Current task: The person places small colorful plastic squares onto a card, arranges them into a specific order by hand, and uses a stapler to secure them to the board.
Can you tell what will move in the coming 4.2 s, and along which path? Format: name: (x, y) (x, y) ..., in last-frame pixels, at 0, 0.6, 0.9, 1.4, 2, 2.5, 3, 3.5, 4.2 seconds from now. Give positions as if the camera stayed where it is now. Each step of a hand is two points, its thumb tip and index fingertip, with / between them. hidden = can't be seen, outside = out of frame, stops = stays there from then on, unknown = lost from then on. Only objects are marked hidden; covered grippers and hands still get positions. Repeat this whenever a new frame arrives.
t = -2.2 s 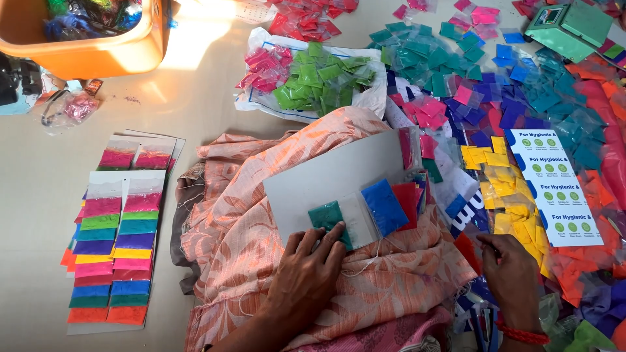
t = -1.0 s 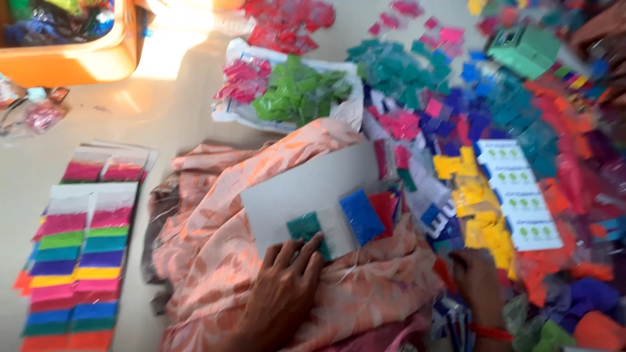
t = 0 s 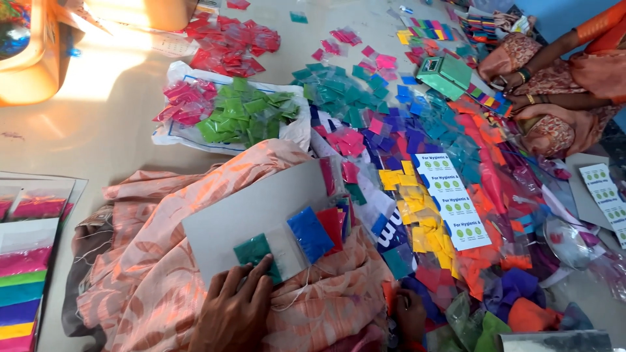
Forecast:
grey card with colorful packets: (259, 221) (262, 224) (260, 223) (259, 224) (257, 222) (259, 224) (264, 220) (262, 225) (271, 235)
orange packet: (388, 295) (391, 298) (389, 298) (389, 299) (387, 298) (389, 299) (418, 283) (325, 247) (290, 247)
teal packet: (256, 256) (259, 257) (257, 256) (256, 257) (253, 255) (256, 257) (260, 253) (258, 261) (275, 272)
left hand: (264, 292)/(261, 286) (269, 287)/(261, 287) (269, 285)/(260, 287) (267, 283)/(259, 285) (265, 283)/(256, 284) (268, 284)/(260, 284) (268, 294)/(266, 278) (270, 289)/(261, 281) (237, 262)/(250, 251)
right hand: (400, 295)/(401, 289) (402, 298)/(403, 296) (402, 299)/(402, 296) (400, 298)/(401, 295) (398, 298)/(400, 296) (400, 297)/(401, 295) (425, 277)/(426, 273) (354, 238)/(349, 229) (312, 238)/(300, 230)

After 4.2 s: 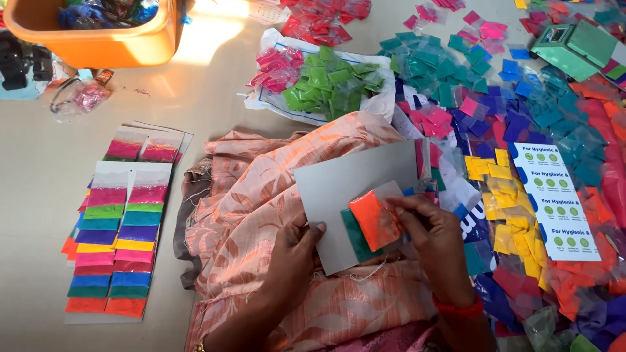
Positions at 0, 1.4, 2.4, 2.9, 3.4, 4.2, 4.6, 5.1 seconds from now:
orange packet: (376, 218) (322, 234) (325, 234) (337, 238) (350, 239) (352, 239) (346, 240) (346, 240)
teal packet: (358, 240) (360, 223) (387, 221) (391, 220) (391, 219) (388, 226) (365, 230) (363, 229)
left hand: (323, 223)/(335, 215) (316, 221)/(318, 211) (330, 223)/(322, 213) (325, 230)/(330, 203) (340, 235)/(334, 222) (341, 235)/(336, 221) (341, 234)/(335, 220) (339, 235)/(334, 217)
right hand: (400, 212)/(388, 202) (348, 257)/(359, 220) (351, 265)/(349, 239) (359, 259)/(359, 233) (372, 255)/(371, 235) (398, 241)/(408, 221) (375, 260)/(374, 238) (366, 264)/(366, 243)

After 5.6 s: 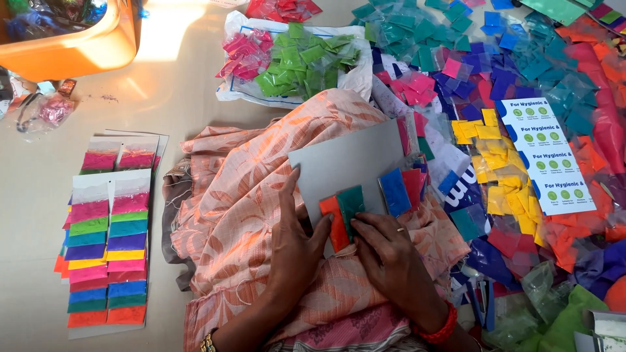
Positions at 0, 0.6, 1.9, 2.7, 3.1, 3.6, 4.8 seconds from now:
orange packet: (334, 222) (339, 225) (341, 221) (341, 221) (341, 221) (339, 221) (337, 208)
teal packet: (352, 208) (353, 203) (381, 203) (380, 200) (380, 205) (380, 204) (379, 198)
blue stapler: (480, 301) (480, 301) (480, 301) (480, 301) (480, 301) (491, 311) (403, 288)
left hand: (329, 218)/(291, 169) (336, 219)/(330, 203) (335, 220)/(333, 205) (336, 217)/(332, 203) (336, 218)/(333, 203) (332, 216)/(329, 199) (330, 204)/(329, 183)
right hand: (357, 243)/(353, 222) (360, 240)/(350, 215) (401, 222)/(396, 201) (377, 250)/(367, 229) (477, 281)/(483, 276) (462, 296)/(494, 286) (398, 256)/(372, 257)

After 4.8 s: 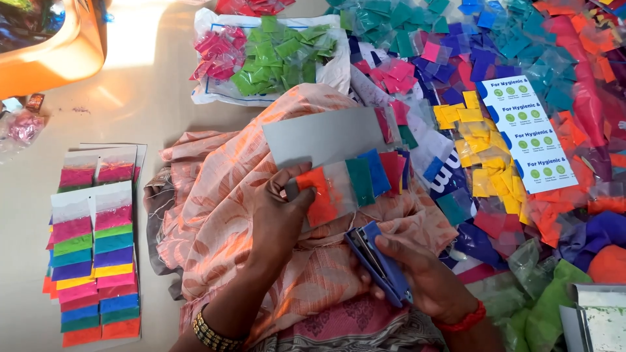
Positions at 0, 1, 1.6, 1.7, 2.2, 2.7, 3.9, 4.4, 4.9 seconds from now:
grey card with colorful packets: (331, 161) (328, 166) (329, 165) (329, 165) (332, 169) (336, 172) (333, 166) (328, 177) (427, 144)
orange packet: (319, 196) (321, 198) (321, 197) (322, 198) (325, 205) (330, 208) (326, 202) (296, 212) (370, 172)
teal packet: (360, 182) (361, 184) (362, 182) (363, 183) (365, 187) (372, 190) (371, 184) (348, 202) (398, 205)
blue stapler: (378, 264) (365, 251) (364, 250) (362, 249) (360, 236) (367, 235) (388, 244) (466, 245) (489, 272)
left hand: (312, 192)/(310, 171) (314, 194)/(311, 172) (315, 191)/(312, 171) (316, 193)/(315, 174) (319, 200)/(319, 179) (324, 203)/(321, 181) (319, 197)/(317, 173) (290, 213)/(289, 176) (341, 184)/(406, 139)
right hand: (380, 237)/(356, 241) (369, 224)/(343, 234) (371, 219)/(339, 234) (367, 219)/(341, 229) (361, 207)/(345, 214) (358, 213)/(348, 221) (391, 220)/(373, 231) (451, 246)/(469, 242) (476, 124)/(503, 60)

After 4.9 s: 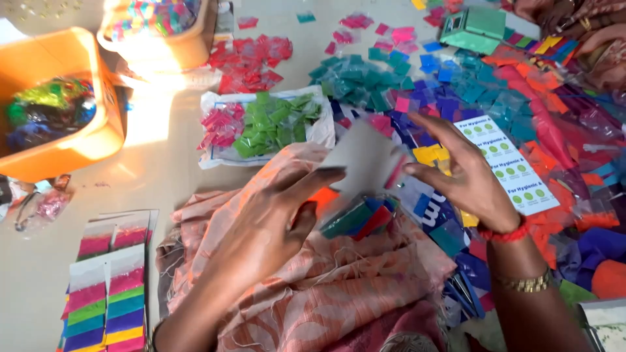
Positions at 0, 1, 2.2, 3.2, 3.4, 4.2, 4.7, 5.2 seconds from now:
grey card with colorful packets: (357, 176) (406, 60) (315, 220) (318, 231) (317, 231) (313, 177) (304, 193) (308, 202)
orange packet: (321, 200) hidden (376, 202) (379, 219) (377, 218) (375, 205) (378, 226) (378, 245)
teal packet: (344, 223) (347, 15) (340, 195) (353, 209) (352, 208) (362, 198) (362, 216) (366, 234)
left hand: (302, 212)/(340, 173) (275, 181)/(293, 166) (222, 204)/(220, 191) (220, 227)/(228, 223) (239, 234)/(246, 229) (272, 129)/(275, 113) (236, 136)/(238, 129) (246, 141)/(247, 135)
right hand: (409, 160)/(418, 114) outside (401, 234)/(374, 220) (389, 245)/(384, 235) (388, 245)/(382, 236) (370, 235)/(358, 222) (370, 258)/(357, 241) (379, 270)/(365, 259)

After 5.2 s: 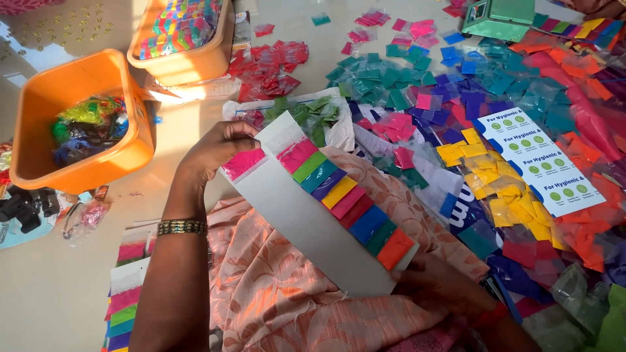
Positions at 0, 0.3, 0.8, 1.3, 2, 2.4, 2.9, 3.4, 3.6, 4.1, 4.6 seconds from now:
grey card with colorful packets: (321, 205) (320, 204) (316, 207) (318, 216) (337, 226) (343, 232) stops
orange packet: (394, 248) (395, 249) (391, 252) (394, 255) (418, 220) (405, 201) (395, 194) stops
teal packet: (380, 237) (382, 236) (375, 242) (382, 244) (404, 217) (394, 202) (385, 196) stops
left hand: (257, 146)/(259, 140) (257, 147)/(260, 143) (261, 153)/(264, 149) (244, 183)/(250, 172) (249, 231)/(244, 226) (271, 262)/(264, 249) (279, 263)/(271, 255) (282, 269)/(269, 247) (286, 272)/(269, 248) (287, 272)/(271, 254) (294, 269)/(272, 251)
right hand: (396, 274)/(382, 262) (406, 200)/(401, 182) (343, 203)/(330, 186) (379, 213)/(372, 196) (424, 210)/(422, 201) (407, 192)/(406, 184) (405, 198)/(405, 187) (405, 198)/(405, 188) (404, 200)/(407, 188) stops

